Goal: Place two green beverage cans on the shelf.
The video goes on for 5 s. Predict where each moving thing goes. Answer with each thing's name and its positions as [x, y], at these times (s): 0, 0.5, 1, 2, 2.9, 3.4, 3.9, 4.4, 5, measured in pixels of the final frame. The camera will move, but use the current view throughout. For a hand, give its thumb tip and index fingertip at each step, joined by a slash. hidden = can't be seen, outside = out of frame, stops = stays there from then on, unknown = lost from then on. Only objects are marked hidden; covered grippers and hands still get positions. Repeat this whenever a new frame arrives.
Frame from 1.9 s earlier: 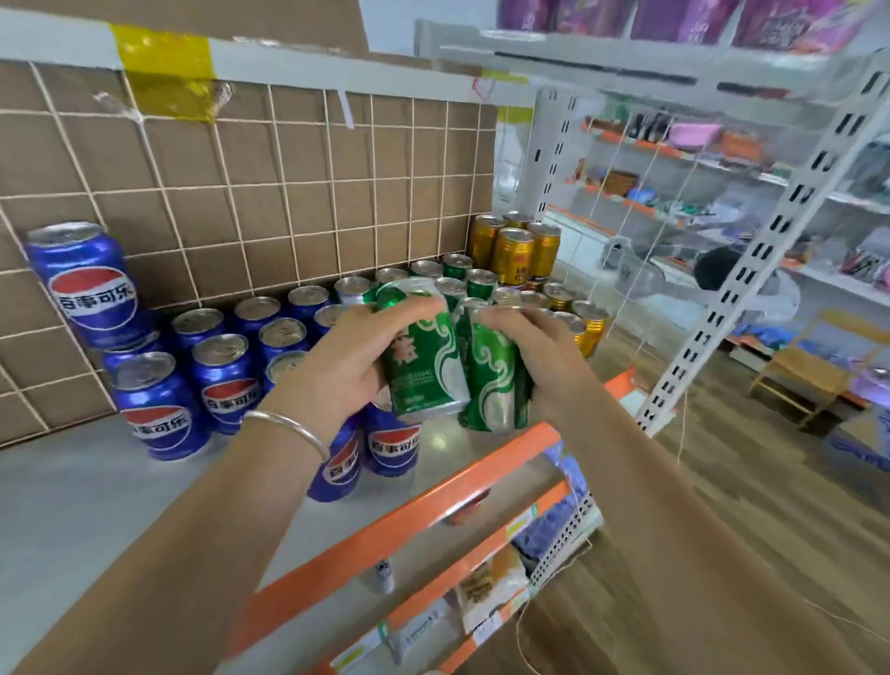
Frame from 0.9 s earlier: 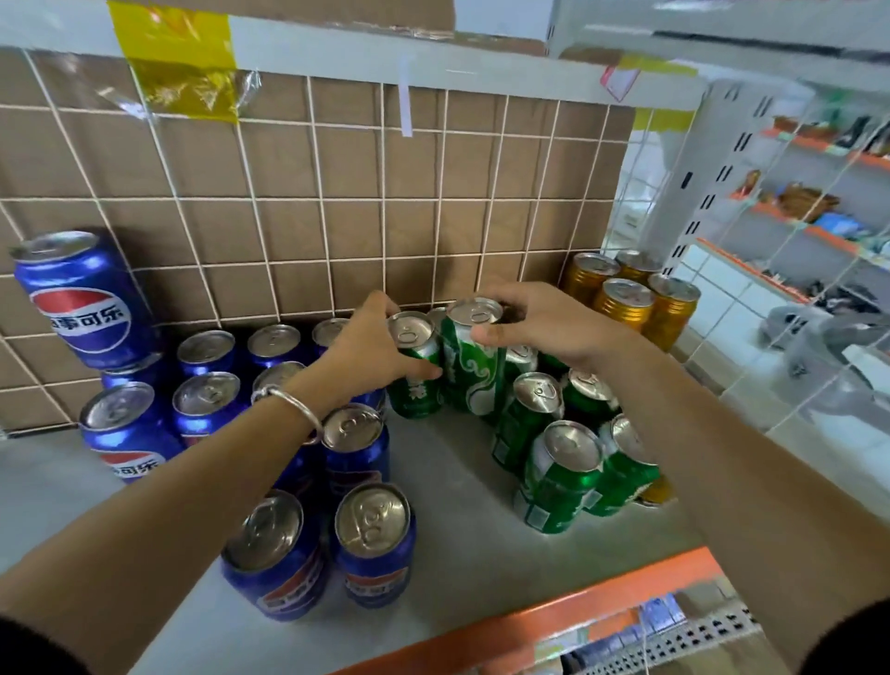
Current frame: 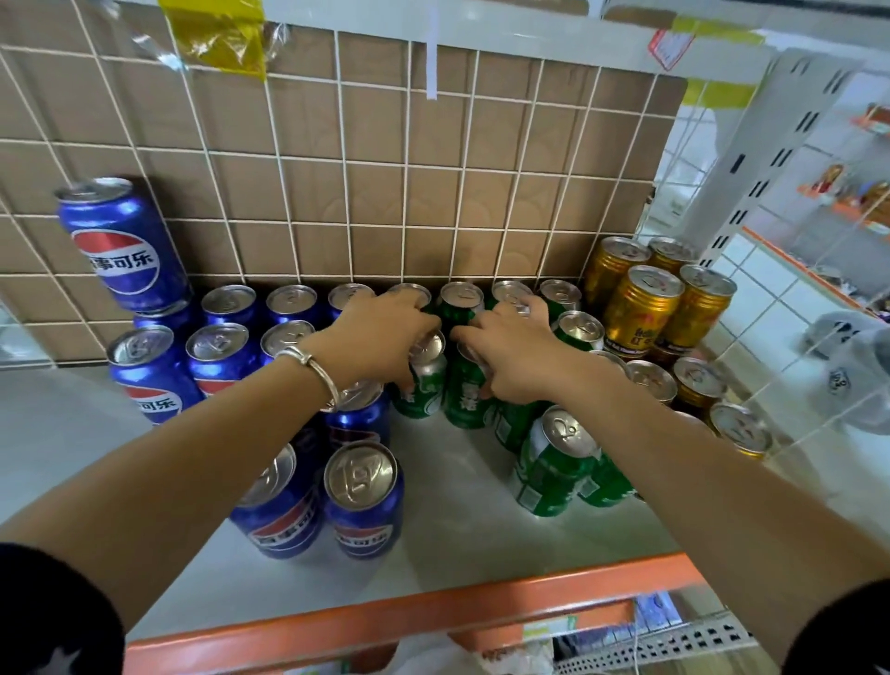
green beverage can: [469, 384] [458, 370] [459, 369] [449, 376] [466, 361] [466, 361] [466, 361] [466, 361] hidden
left hand: [417, 388]/[437, 323] [422, 374]/[425, 292] [436, 366]/[429, 292] [430, 342]/[426, 292] [202, 450]/[228, 417] [204, 485]/[209, 448] outside/[234, 632] outside unknown
right hand: [480, 382]/[449, 328] [468, 380]/[443, 300] [459, 376]/[450, 293] [450, 373]/[439, 296] [388, 416]/[357, 419] [390, 442]/[377, 432] outside/[362, 602] outside unknown

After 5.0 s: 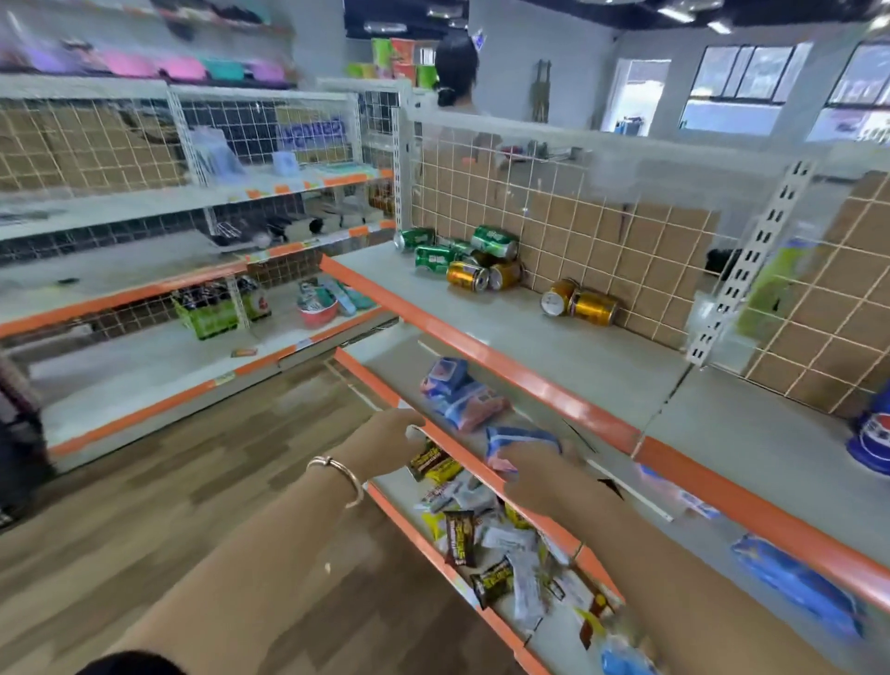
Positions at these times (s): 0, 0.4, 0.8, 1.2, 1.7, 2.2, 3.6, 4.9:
green beverage can: [434, 259] [434, 259] [434, 259] [434, 259] [435, 253] [417, 253] [397, 255] [508, 281]
green beverage can: [466, 252] [466, 252] [466, 252] [466, 252] [466, 252] [446, 252] [426, 261] [547, 315]
left hand: [419, 435]/[426, 420] [432, 371]/[437, 365] [425, 315]/[429, 307] [430, 267]/[437, 255] [433, 266]/[429, 254] [424, 259]/[413, 258] [406, 251]/[396, 266] [509, 280]/[527, 291]
right hand: [510, 480]/[508, 483] [485, 379]/[482, 376] [461, 311]/[457, 302] [445, 260]/[446, 255] [441, 247]/[448, 243] [444, 252]/[453, 235] [412, 263]/[440, 252] [529, 294]/[540, 293]

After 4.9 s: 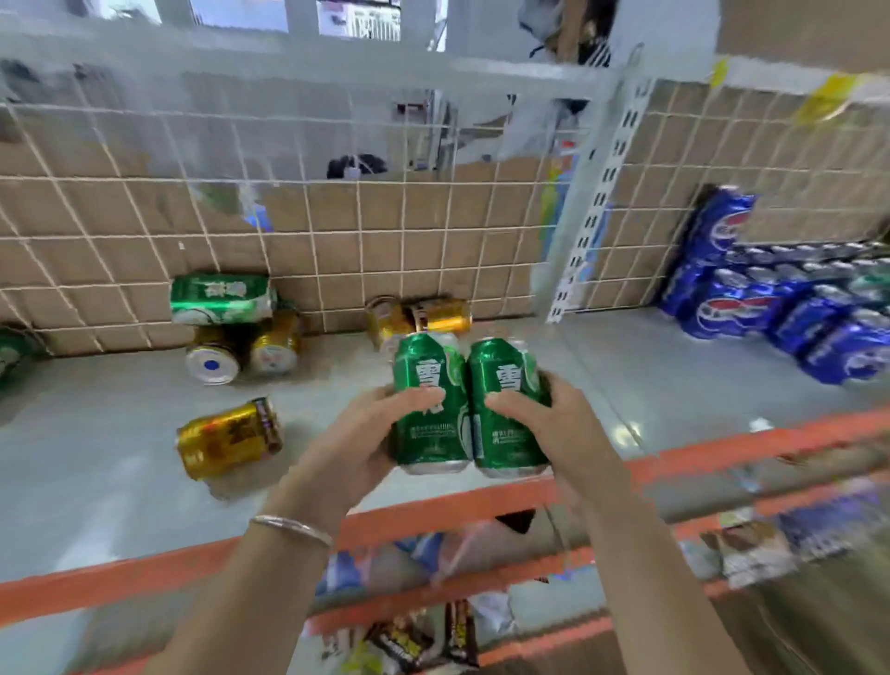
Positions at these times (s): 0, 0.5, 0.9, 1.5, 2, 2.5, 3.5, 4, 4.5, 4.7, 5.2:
green beverage can: [431, 404] [812, 495] outside outside outside outside outside outside hidden hidden hidden
green beverage can: [506, 406] [863, 520] outside outside outside outside outside outside hidden hidden hidden
left hand: [450, 408]/[450, 389] [820, 512]/[808, 478] outside outside outside outside/[883, 277] [884, 328]/[869, 262] outside/[863, 256] [797, 388]/[751, 356] [751, 451]/[699, 421] [573, 509]/[516, 480]
right hand: [485, 403]/[493, 388] [857, 513]/[877, 483] outside outside outside outside outside/[876, 264] outside/[868, 266] [832, 381]/[781, 347] [797, 449]/[739, 417] [576, 498]/[525, 482]

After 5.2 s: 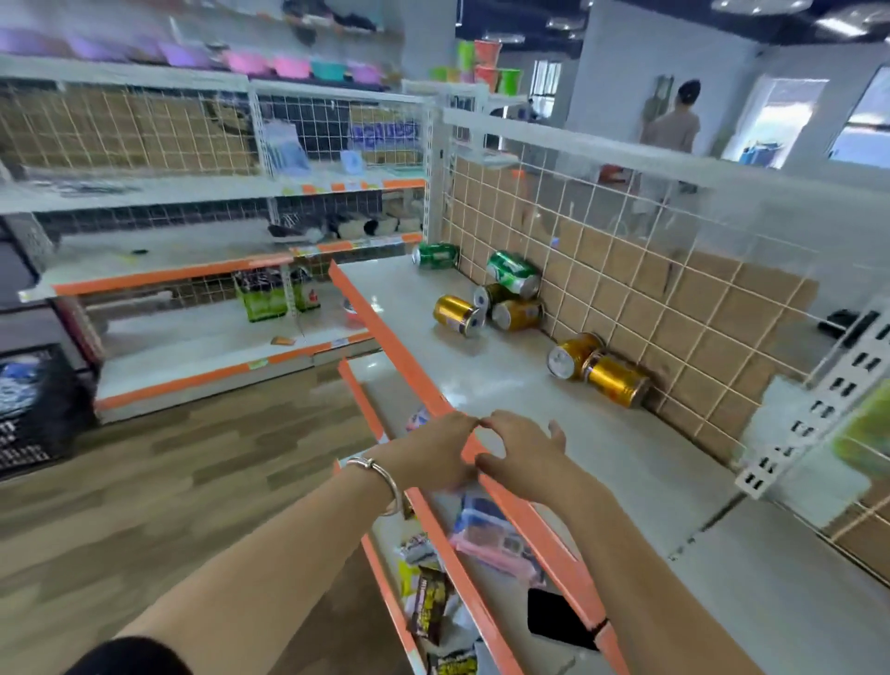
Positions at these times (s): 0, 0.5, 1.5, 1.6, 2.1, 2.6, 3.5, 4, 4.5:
green beverage can: [435, 256] [435, 256] [435, 251] [437, 253] [407, 265] [400, 289] [439, 306] [489, 501] outside
green beverage can: [513, 273] [513, 273] [510, 273] [508, 271] [436, 251] [409, 279] [453, 306] [490, 559] outside
left hand: [476, 465]/[477, 424] [470, 355]/[473, 322] [420, 261]/[420, 242] [425, 265]/[424, 246] [409, 267]/[389, 260] [414, 275]/[396, 286] [433, 286]/[455, 299] [489, 472]/[514, 493] outside
right hand: [478, 452]/[475, 421] [469, 339]/[474, 318] [501, 292]/[533, 270] [497, 287]/[532, 271] [429, 245]/[460, 233] [395, 273]/[434, 262] [450, 285]/[477, 302] [503, 489]/[566, 554] outside

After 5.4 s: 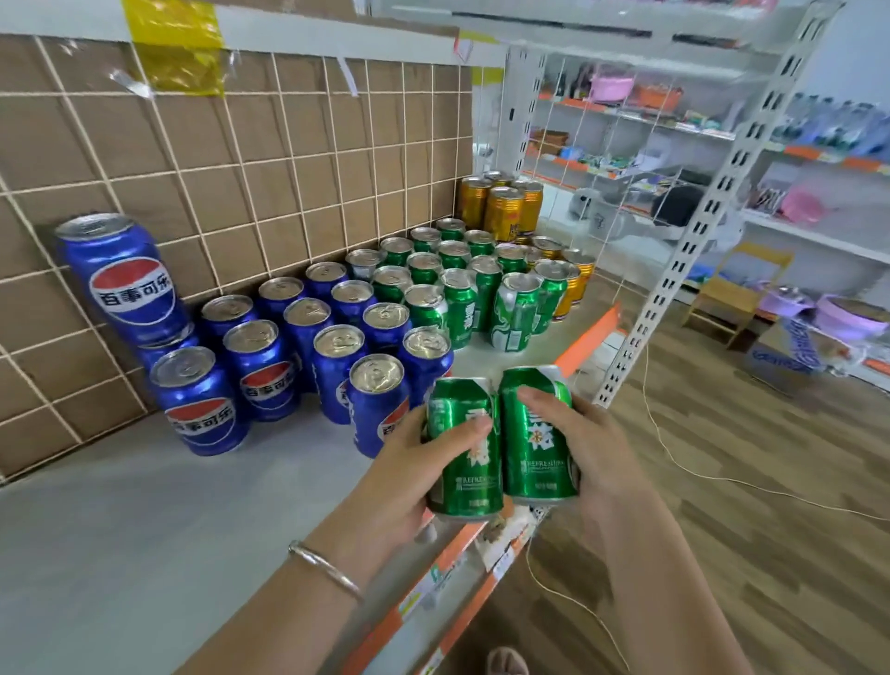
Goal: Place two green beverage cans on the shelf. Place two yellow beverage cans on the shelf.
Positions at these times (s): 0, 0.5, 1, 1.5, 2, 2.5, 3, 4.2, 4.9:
green beverage can: [463, 448] [531, 353] [528, 336] [538, 334] [524, 334] [519, 343] [515, 337] [515, 337] hidden
green beverage can: [538, 434] [546, 336] [529, 338] [498, 340] [496, 339] [506, 343] [494, 327] [488, 323] hidden
left hand: [492, 429]/[486, 408] [537, 378]/[500, 348] [514, 361]/[464, 322] [510, 350]/[478, 297] [495, 340]/[474, 322] [514, 352]/[483, 289] [511, 324]/[488, 284] [477, 339]/[462, 291] unknown
right hand: [513, 398]/[516, 394] [528, 336]/[517, 312] [525, 343]/[519, 307] [505, 366]/[496, 312] [507, 377]/[501, 309] [519, 377]/[507, 323] [511, 366]/[505, 332] [493, 365]/[462, 292] outside

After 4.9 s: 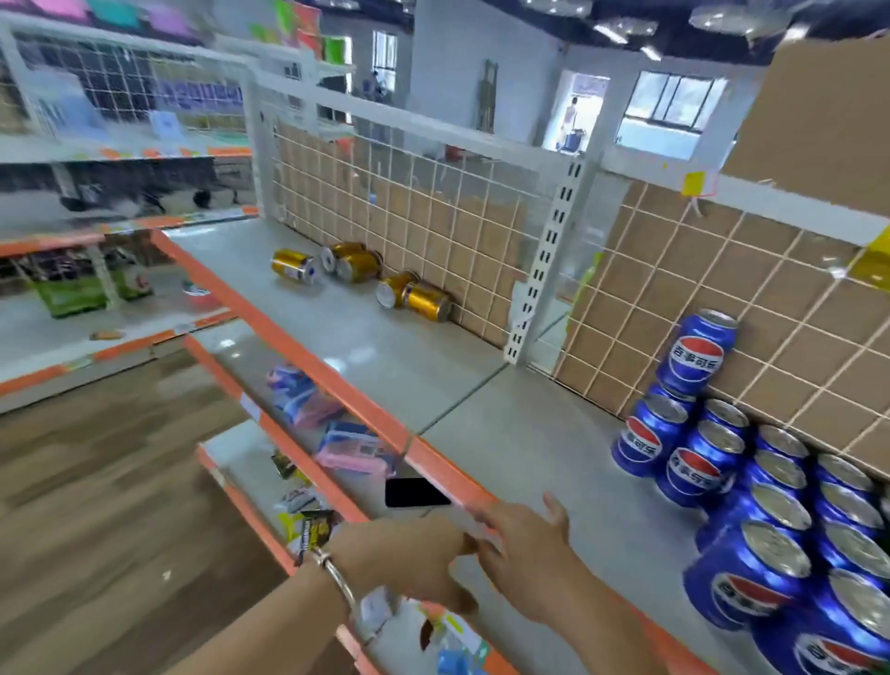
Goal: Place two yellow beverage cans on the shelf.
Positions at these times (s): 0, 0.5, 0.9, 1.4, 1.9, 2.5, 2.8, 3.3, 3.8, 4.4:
golden yellow beverage can: [396, 290] [396, 290] [396, 290] [396, 290] [394, 284] [387, 290] [379, 295] [386, 298] [414, 341] [511, 495]
golden yellow beverage can: [428, 302] [428, 302] [428, 302] [428, 302] [422, 300] [427, 307] [414, 328] [408, 320] [428, 377] outside
right hand: [478, 523]/[454, 491] [325, 467]/[308, 444] [368, 366]/[372, 345] [410, 313]/[426, 284] [410, 311]/[431, 281] [417, 317]/[439, 289] [396, 337]/[425, 315] [379, 308]/[417, 313] [389, 347]/[448, 383] [513, 666]/outside

